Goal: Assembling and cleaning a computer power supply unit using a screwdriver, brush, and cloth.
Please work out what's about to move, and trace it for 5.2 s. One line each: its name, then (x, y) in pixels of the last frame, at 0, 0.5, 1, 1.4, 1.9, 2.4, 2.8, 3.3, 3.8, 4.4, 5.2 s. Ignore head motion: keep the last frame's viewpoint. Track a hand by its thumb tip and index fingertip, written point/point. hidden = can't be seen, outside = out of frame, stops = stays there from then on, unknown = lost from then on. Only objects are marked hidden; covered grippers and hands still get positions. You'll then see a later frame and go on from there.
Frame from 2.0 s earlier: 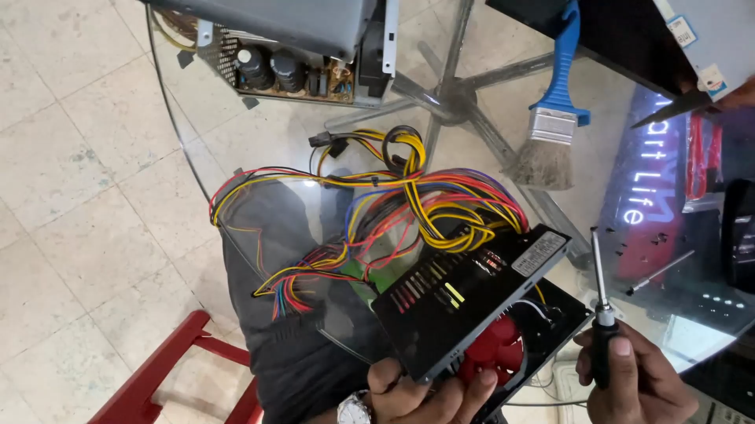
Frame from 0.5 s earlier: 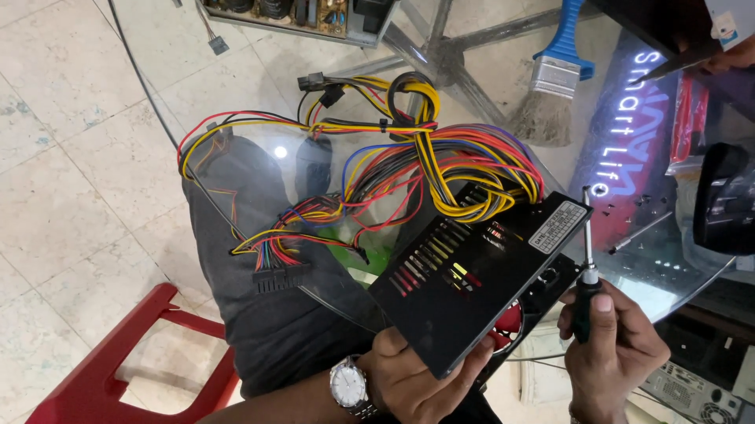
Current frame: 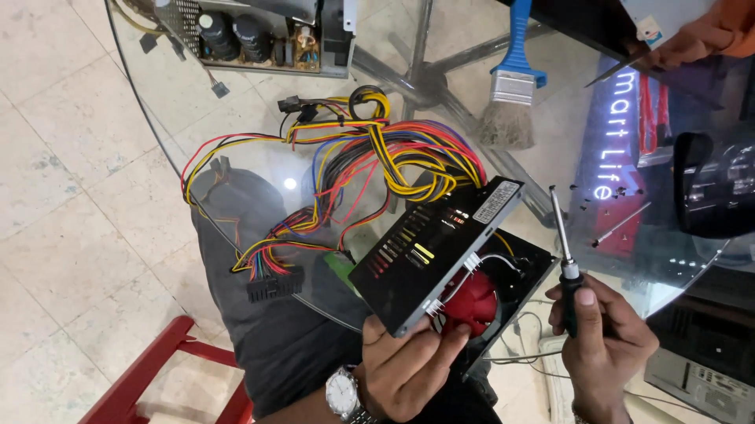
black power supply unit with red fan and colored cables: (454, 273) (444, 239) (454, 206) (455, 197) (460, 190) (453, 184) (457, 190) (454, 190) (445, 185) stops
left hand: (466, 337)/(464, 337) (456, 306)/(444, 294) (416, 232)/(416, 197) (392, 208)/(397, 238) (397, 192)/(347, 251) (398, 192)/(411, 192) (391, 185)/(339, 245) (388, 182)/(369, 244) (380, 179)/(404, 178) (383, 182)/(407, 185) (380, 177)/(403, 177)

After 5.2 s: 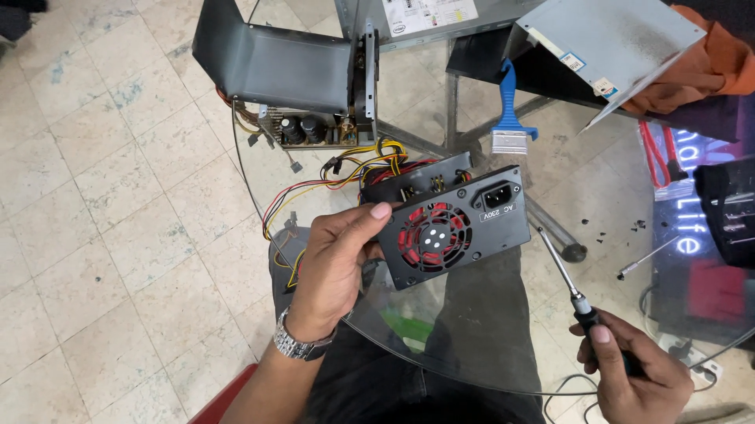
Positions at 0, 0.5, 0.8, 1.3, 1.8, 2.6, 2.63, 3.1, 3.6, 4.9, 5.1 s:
black power supply unit with red fan and colored cables: (446, 219) (448, 222) (448, 224) (447, 229) (440, 227) (447, 252) stops
screwdriver with green and black handle: (580, 304) (580, 305) (580, 304) (581, 306) (589, 314) (577, 373) (577, 373) (577, 385) (564, 393) outside outside
left hand: (383, 209)/(405, 211) (387, 218)/(406, 212) (378, 218)/(407, 214) (388, 203)/(410, 238) (367, 198)/(399, 238) (399, 285)/(424, 293) (402, 288)/(425, 295) (384, 300)/(386, 286) (530, 335)/(545, 328) (542, 376)/(543, 337) (536, 355)/(553, 353)
right hand: (601, 324)/(596, 309) (599, 323)/(595, 308) (598, 325)/(596, 309) (601, 326)/(595, 312) (610, 336)/(601, 321) (598, 395)/(591, 375) (598, 396)/(591, 376) (599, 405)/(590, 390) outside/(579, 405) outside outside

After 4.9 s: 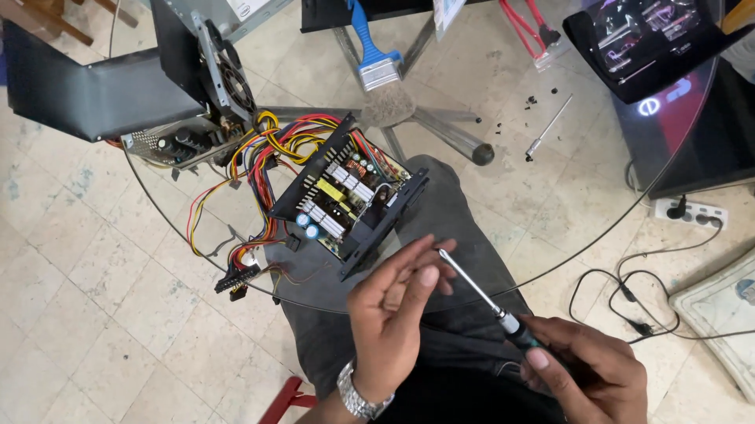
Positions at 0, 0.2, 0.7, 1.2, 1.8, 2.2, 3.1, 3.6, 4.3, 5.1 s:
black power supply unit with red fan and colored cables: (346, 197) (346, 197) (346, 197) (339, 188) (338, 207) (341, 207) (343, 212) stops
screwdriver with green and black handle: (508, 323) (509, 320) (531, 299) (504, 280) (467, 286) (457, 272) (484, 294) (480, 297) (485, 300) (492, 297)
left hand: (433, 273)/(434, 238) (429, 257)/(452, 249) (452, 271)/(424, 235) (391, 200)/(376, 172) (353, 205)/(342, 172) (357, 203)/(350, 173) (395, 236)/(394, 212) (395, 237)/(394, 220) stops
right hand: (530, 353)/(518, 319) (529, 345)/(518, 321) (549, 320)/(552, 294) (524, 308)/(528, 278) (494, 312)/(496, 282) (478, 302)/(482, 284) (500, 327)/(495, 305) (495, 306)/(490, 342) (506, 305)/(487, 312) (510, 305)/(514, 345)

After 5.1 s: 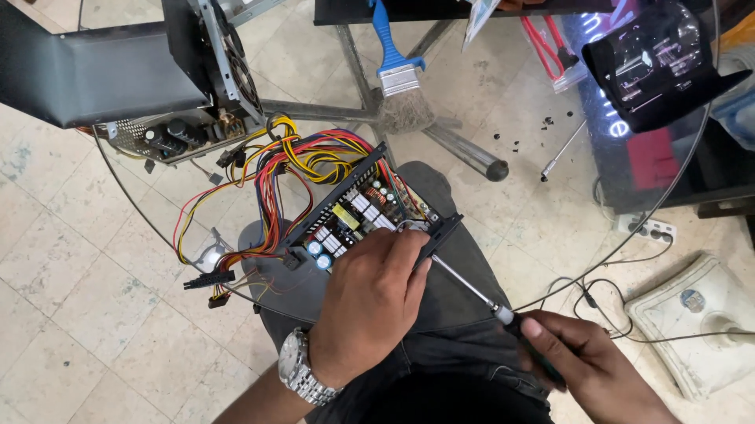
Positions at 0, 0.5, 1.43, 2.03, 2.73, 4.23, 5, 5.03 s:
black power supply unit with red fan and colored cables: (366, 224) (361, 222) (359, 220) stops
screwdriver with green and black handle: (504, 314) (506, 308) (501, 314) (509, 294) (509, 289) (505, 280) (497, 292) (495, 293)
left hand: (424, 259)/(424, 241) (421, 255)/(419, 237) (419, 249)/(416, 241) (416, 246)/(413, 241) (414, 246)/(412, 237) (414, 246)/(410, 238) (415, 246)/(411, 226) (415, 245)/(411, 226)
right hand: (524, 324)/(526, 363) (520, 337)/(522, 321) (522, 336)/(507, 325) (525, 313)/(538, 313) (525, 305)/(540, 310) (521, 306)/(517, 293) (511, 306)/(511, 327) (505, 314)/(510, 319)

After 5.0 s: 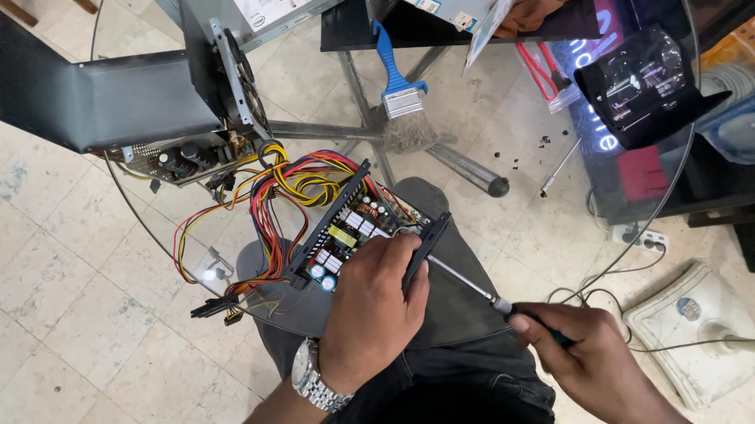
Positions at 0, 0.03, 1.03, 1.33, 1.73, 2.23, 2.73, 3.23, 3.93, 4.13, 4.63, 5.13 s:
black power supply unit with red fan and colored cables: (363, 239) (364, 239) (362, 239) (361, 239) (363, 239) (364, 237) (366, 243) (378, 238) (380, 225) (372, 228) (364, 231) (361, 222)
screwdriver with green and black handle: (503, 306) (501, 307) (510, 295) (509, 300) (511, 297) (506, 300) (531, 323) (541, 204) (515, 190) (509, 192) (487, 197) (473, 190)
left hand: (424, 263)/(419, 245) (424, 263)/(419, 244) (421, 261)/(419, 245) (422, 261)/(419, 243) (422, 261)/(419, 245) (423, 260)/(420, 244) (425, 260)/(421, 243) (436, 259)/(423, 243) (440, 255)/(428, 243) (437, 257)/(427, 244) (445, 253)/(426, 242) (376, 278)/(348, 196)
right hand: (517, 320)/(517, 341) (511, 329)/(516, 333) (529, 318)/(529, 310) (523, 330)/(539, 311) (524, 321)/(531, 308) (524, 323)/(520, 315) (542, 326)/(536, 330) (525, 240)/(528, 208) (497, 252)/(496, 220) (497, 251)/(495, 220) (500, 245)/(493, 222) (513, 232)/(515, 216)

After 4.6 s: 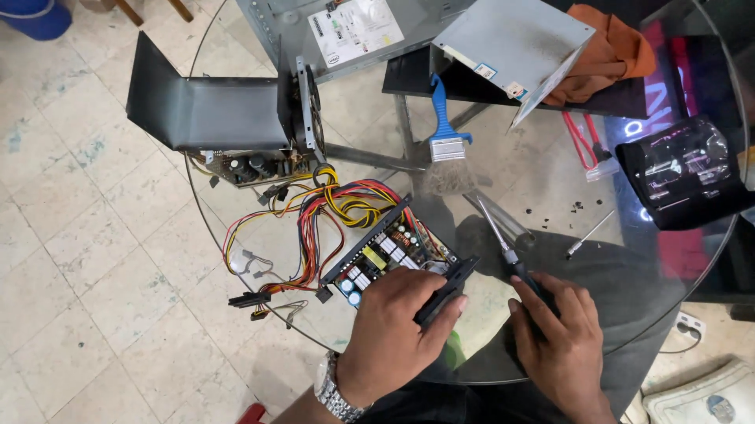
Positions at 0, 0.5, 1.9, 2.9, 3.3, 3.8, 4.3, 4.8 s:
black power supply unit with red fan and colored cables: (394, 266) (395, 260) (382, 275) (397, 285) (390, 282) (389, 281) (394, 285) (378, 286)
screwdriver with green and black handle: (511, 257) (498, 250) (423, 275) stops
paintbrush with blue handle: (445, 134) (445, 134) (501, 141) (383, 283) (410, 265) (357, 352) (351, 361) (352, 339)
left hand: (464, 300)/(448, 286) (399, 312)/(388, 236) (398, 356)/(309, 253) (396, 347)/(330, 253) (398, 343)/(328, 258) (387, 345)/(300, 262) (405, 349)/(318, 262) (396, 347)/(313, 264)
right hand: (517, 301)/(514, 278) (531, 292)/(536, 278) (507, 167)/(491, 150) (370, 303)/(377, 285) (423, 275)/(411, 271) (354, 346)/(374, 329) (351, 392)/(361, 349) (342, 357)/(339, 338)

